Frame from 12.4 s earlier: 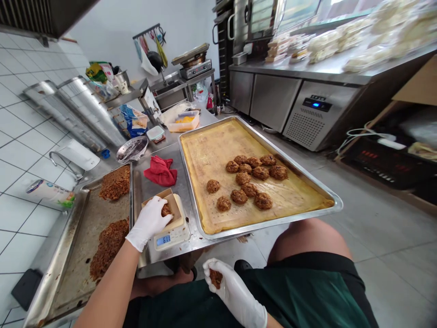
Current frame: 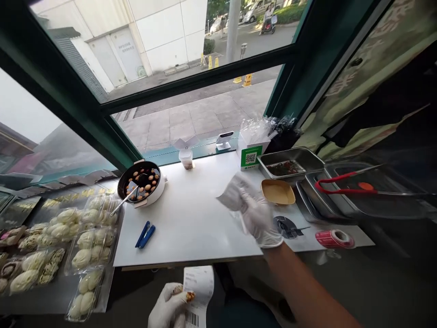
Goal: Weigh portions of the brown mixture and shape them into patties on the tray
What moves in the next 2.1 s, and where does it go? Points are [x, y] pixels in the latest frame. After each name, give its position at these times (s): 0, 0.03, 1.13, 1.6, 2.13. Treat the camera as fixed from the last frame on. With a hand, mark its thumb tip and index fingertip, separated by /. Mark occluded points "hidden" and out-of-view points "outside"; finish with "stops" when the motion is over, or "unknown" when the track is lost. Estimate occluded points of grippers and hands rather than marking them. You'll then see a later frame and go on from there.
long printed receipt: [197, 296] [196, 288] [165, 226] [161, 228] [158, 235]
curled printed receipt: [234, 193] [242, 185] hidden hidden hidden
blue stapler: [145, 235] [145, 235] [145, 235] [153, 228] [155, 221]
left hand: [179, 296]/[185, 291] [179, 279]/[183, 273] [162, 239]/[166, 234] [144, 233]/[144, 223] [152, 228]/[155, 221]
right hand: [241, 187]/[239, 178] [243, 185]/[241, 176] [170, 254]/[164, 255] [161, 260]/[158, 261] [161, 256]/[156, 247]

